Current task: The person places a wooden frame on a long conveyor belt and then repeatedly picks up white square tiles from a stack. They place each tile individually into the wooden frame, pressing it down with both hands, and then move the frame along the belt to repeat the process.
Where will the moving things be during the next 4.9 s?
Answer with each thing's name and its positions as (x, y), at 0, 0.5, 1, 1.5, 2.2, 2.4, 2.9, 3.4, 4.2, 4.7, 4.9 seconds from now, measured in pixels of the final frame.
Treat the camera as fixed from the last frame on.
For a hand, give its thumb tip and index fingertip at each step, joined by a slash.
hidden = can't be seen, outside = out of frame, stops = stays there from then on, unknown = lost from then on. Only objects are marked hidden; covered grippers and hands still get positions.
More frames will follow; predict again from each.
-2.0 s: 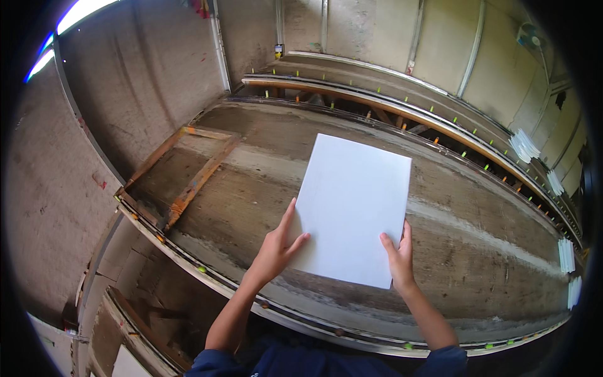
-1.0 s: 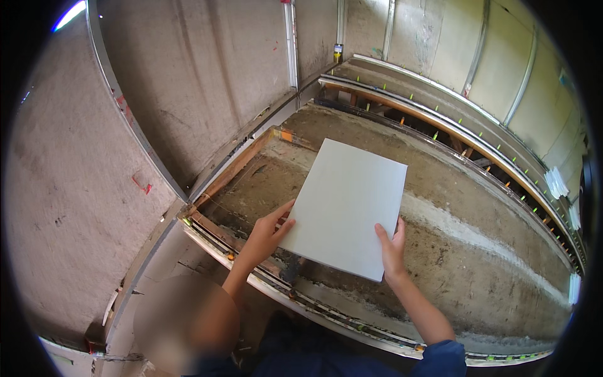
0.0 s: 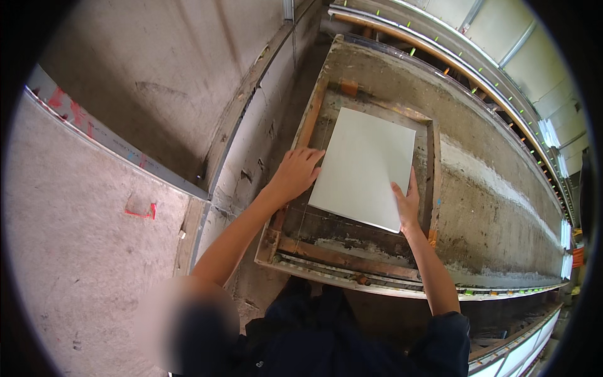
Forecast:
white square tile: (365, 169) (364, 172) (361, 176) (361, 175) (359, 175) (359, 177) (359, 175) (356, 180) (359, 172) stops
left hand: (318, 170)/(323, 152) (320, 172)/(320, 155) (320, 177)/(320, 162) (318, 180)/(321, 167) (335, 215)/(320, 171) (335, 213)/(323, 166) (355, 184)/(352, 154) (361, 144)/(351, 119) (362, 215)/(354, 172) (354, 220)/(355, 178) (349, 229)/(356, 187)
right hand: (393, 184)/(410, 167) (388, 185)/(407, 169) (385, 188)/(402, 172) (384, 189)/(404, 172) (379, 193)/(400, 182) (378, 196)/(396, 179) (363, 191)/(365, 167) (365, 147)/(370, 128) (366, 193)/(386, 170) (354, 207)/(367, 178) (347, 216)/(357, 186)

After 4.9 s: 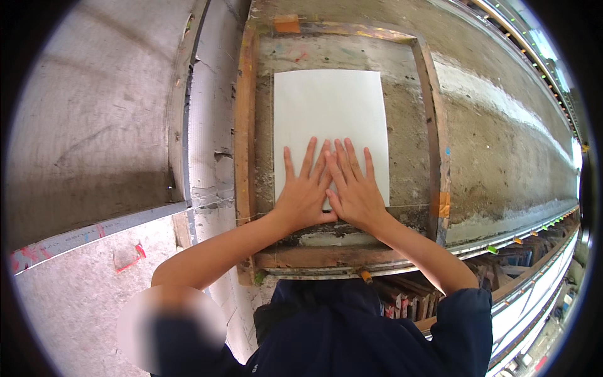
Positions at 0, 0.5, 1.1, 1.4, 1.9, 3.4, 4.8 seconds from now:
wooden frame: (343, 139) (343, 139) (343, 139) (343, 139) (347, 137) (463, 145) (466, 150)
left hand: (338, 206)/(333, 152) (312, 105)/(289, 70) (322, 152)/(291, 117) (327, 166)/(304, 127) (258, 148)/(234, 127) (397, 138)/(384, 115) (413, 151)/(401, 126)
right hand: (330, 191)/(333, 152) (346, 108)/(362, 78) (348, 145)/(361, 110) (347, 169)/(355, 132) (426, 153)/(447, 122) (497, 162)/(508, 146) (501, 164)/(505, 156)

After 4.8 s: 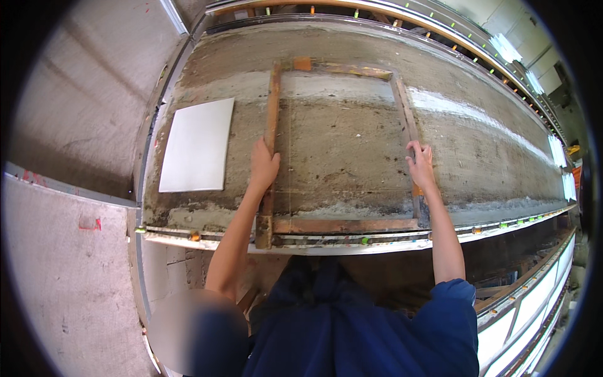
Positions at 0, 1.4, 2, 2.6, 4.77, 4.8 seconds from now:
wooden frame: (340, 146) (354, 128) stops
left hand: (277, 155)/(262, 135) (402, 218)/(402, 188) (495, 232)/(502, 222) (517, 226)/(523, 218) (559, 221)/(561, 218) (559, 221)/(561, 217)
right hand: (408, 158)/(409, 146) (430, 214)/(431, 189) (502, 227)/(509, 218) (521, 224)/(525, 218) (559, 227)/(560, 225) (559, 227)/(560, 225)

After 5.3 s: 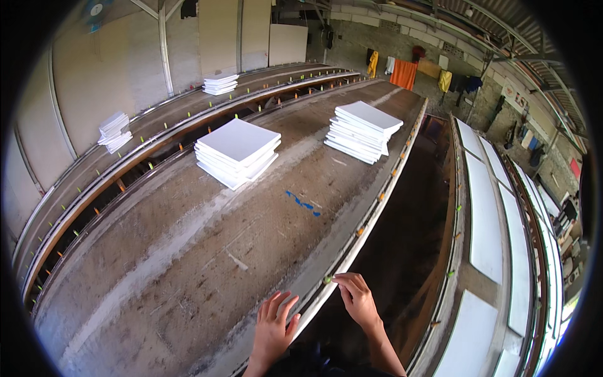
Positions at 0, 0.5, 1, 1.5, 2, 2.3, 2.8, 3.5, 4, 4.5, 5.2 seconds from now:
white square tile: (369, 116) (369, 116) (369, 116) (374, 118) (359, 126) (324, 189) (211, 307) (140, 353) outside outside hidden
left hand: (297, 317)/(295, 298) (347, 238)/(344, 223) (374, 133)/(362, 131) (370, 129)/(356, 133) (349, 148)/(333, 137) (316, 232)/(291, 224) (239, 362)/(202, 364) outside unknown
right hand: (342, 286)/(336, 280) (372, 211)/(369, 205) (403, 132)/(405, 125) (392, 130)/(396, 120) (382, 136)/(379, 121) (352, 187)/(336, 178) (254, 284)/(235, 267) (172, 339)/(160, 321) outside/(116, 365) (99, 374)/(97, 358) unknown

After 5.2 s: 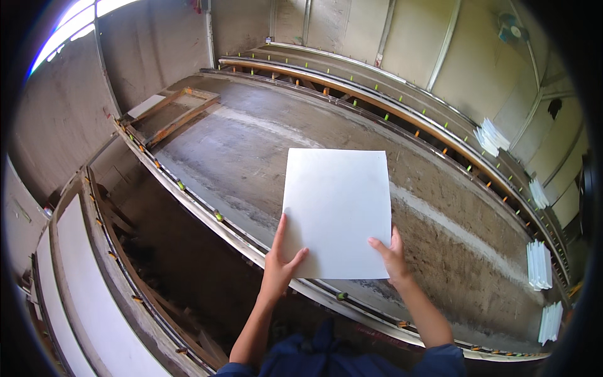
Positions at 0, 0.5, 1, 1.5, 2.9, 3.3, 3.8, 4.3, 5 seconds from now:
white square tile: (337, 213) (303, 181) (265, 147) (227, 124) (172, 98) (180, 103) (176, 120) stops
left hand: (308, 249)/(283, 215) (274, 210)/(255, 178) (234, 167)/(227, 138) (199, 137)/(197, 120) (154, 109)/(157, 98) (154, 100)/(159, 97) (161, 113)/(166, 110) (161, 119)/(164, 116) (161, 118)/(164, 116)
right hand: (370, 238)/(376, 222) (332, 204)/(341, 193) (283, 171)/(297, 165) (236, 144)/(255, 141) (177, 104)/(194, 96) (179, 107)/(195, 101) (174, 122)/(187, 115) stops

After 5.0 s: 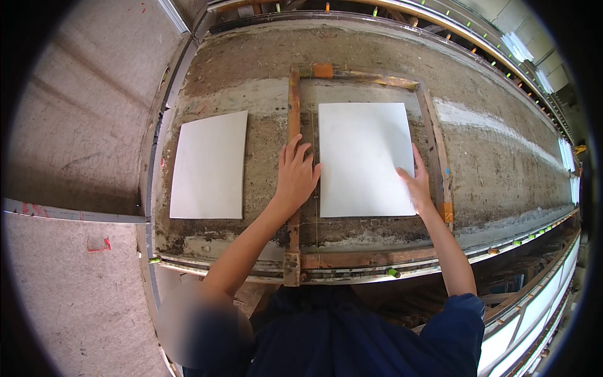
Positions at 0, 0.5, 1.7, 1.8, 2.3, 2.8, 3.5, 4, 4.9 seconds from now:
white square tile: (367, 160) (361, 166) (355, 164) (355, 165) (358, 166) (354, 168) (353, 168) (357, 165) (354, 169)
left hand: (319, 167)/(310, 157) (319, 171)/(311, 159) (325, 177)/(344, 166) (325, 178)/(344, 168) (356, 198)/(343, 166) (350, 140)/(332, 113) (347, 128)/(315, 109) (356, 175)/(333, 145) (344, 134)/(323, 108)
right hand: (396, 169)/(411, 145) (392, 174)/(405, 149) (387, 176)/(405, 160) (388, 178)/(406, 162) (365, 192)/(372, 165) (357, 143)/(360, 119) (370, 120)/(381, 105) (370, 182)/(380, 157) (372, 133)/(380, 111)

